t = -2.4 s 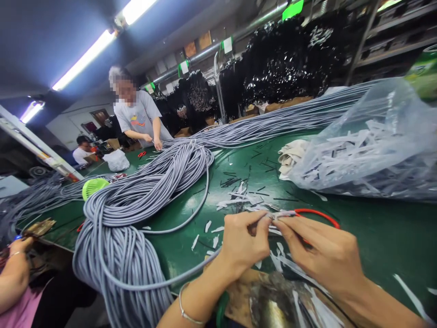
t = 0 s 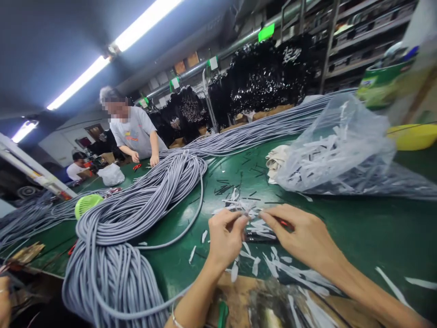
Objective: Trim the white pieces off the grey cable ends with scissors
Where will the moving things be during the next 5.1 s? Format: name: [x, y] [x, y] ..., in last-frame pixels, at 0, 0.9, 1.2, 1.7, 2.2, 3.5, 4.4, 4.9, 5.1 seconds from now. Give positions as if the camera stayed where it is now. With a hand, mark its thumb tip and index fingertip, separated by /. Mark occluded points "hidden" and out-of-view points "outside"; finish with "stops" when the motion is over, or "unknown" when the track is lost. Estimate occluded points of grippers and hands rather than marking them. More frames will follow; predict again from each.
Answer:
grey cable with stripped end: [250, 214] [251, 221] [252, 219] [252, 219] [248, 225] [243, 220] [252, 218] [249, 234] [251, 226]
left hand: [245, 213]/[252, 224] [246, 215]/[251, 223] [250, 216]/[257, 229] [252, 217]/[255, 233] [252, 219]/[253, 229] [249, 209]/[246, 219] [263, 218]/[257, 229] [269, 240]/[266, 249] [265, 240]/[248, 204]
right hand: [263, 209]/[259, 218] [263, 221]/[258, 231] [262, 213]/[257, 222] [262, 216]/[257, 224] [251, 223]/[254, 225] [257, 232]/[257, 242] [262, 215]/[256, 219] [250, 221]/[251, 233] [252, 223]/[251, 236]

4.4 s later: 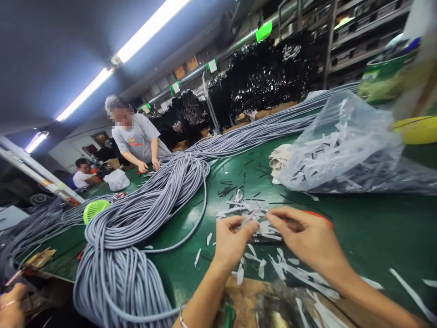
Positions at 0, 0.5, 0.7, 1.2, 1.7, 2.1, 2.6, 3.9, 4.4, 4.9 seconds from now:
grey cable with stripped end: [256, 220] [254, 236] [256, 228] [261, 224] [263, 227] [254, 225] [248, 219] [259, 228] [268, 243] [263, 245]
left hand: [266, 219]/[262, 231] [275, 242]/[273, 251] [270, 242]/[252, 206] [260, 221]/[271, 235] [260, 229]/[272, 240] [248, 222]/[260, 224] [247, 219]/[254, 216] [259, 231]/[266, 230] [267, 242]/[272, 247] [272, 250]/[275, 246]
right hand: [265, 216]/[260, 220] [254, 223]/[255, 235] [256, 225]/[256, 238] [263, 217]/[265, 221] [264, 226]/[290, 249] [253, 221]/[274, 246] [264, 223]/[269, 246] [257, 216]/[271, 235] [262, 213]/[281, 234] unknown

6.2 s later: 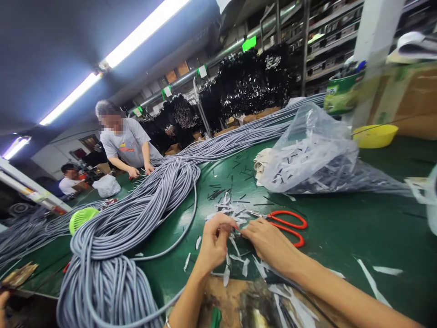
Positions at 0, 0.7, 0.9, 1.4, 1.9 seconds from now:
grey cable with stripped end: [231, 229] [232, 230] [233, 227] [241, 230] [235, 228]
thin black cable: [244, 237] [269, 228] [272, 226] [263, 233] [262, 230]
left hand: [230, 221]/[238, 231] [234, 228]/[242, 243] [238, 226]/[234, 209] [250, 230]/[250, 218] [235, 219]/[238, 223]
right hand: [251, 234]/[244, 239] [247, 216]/[253, 234] [249, 218]/[254, 227] [249, 227]/[244, 235] [240, 224]/[242, 236]

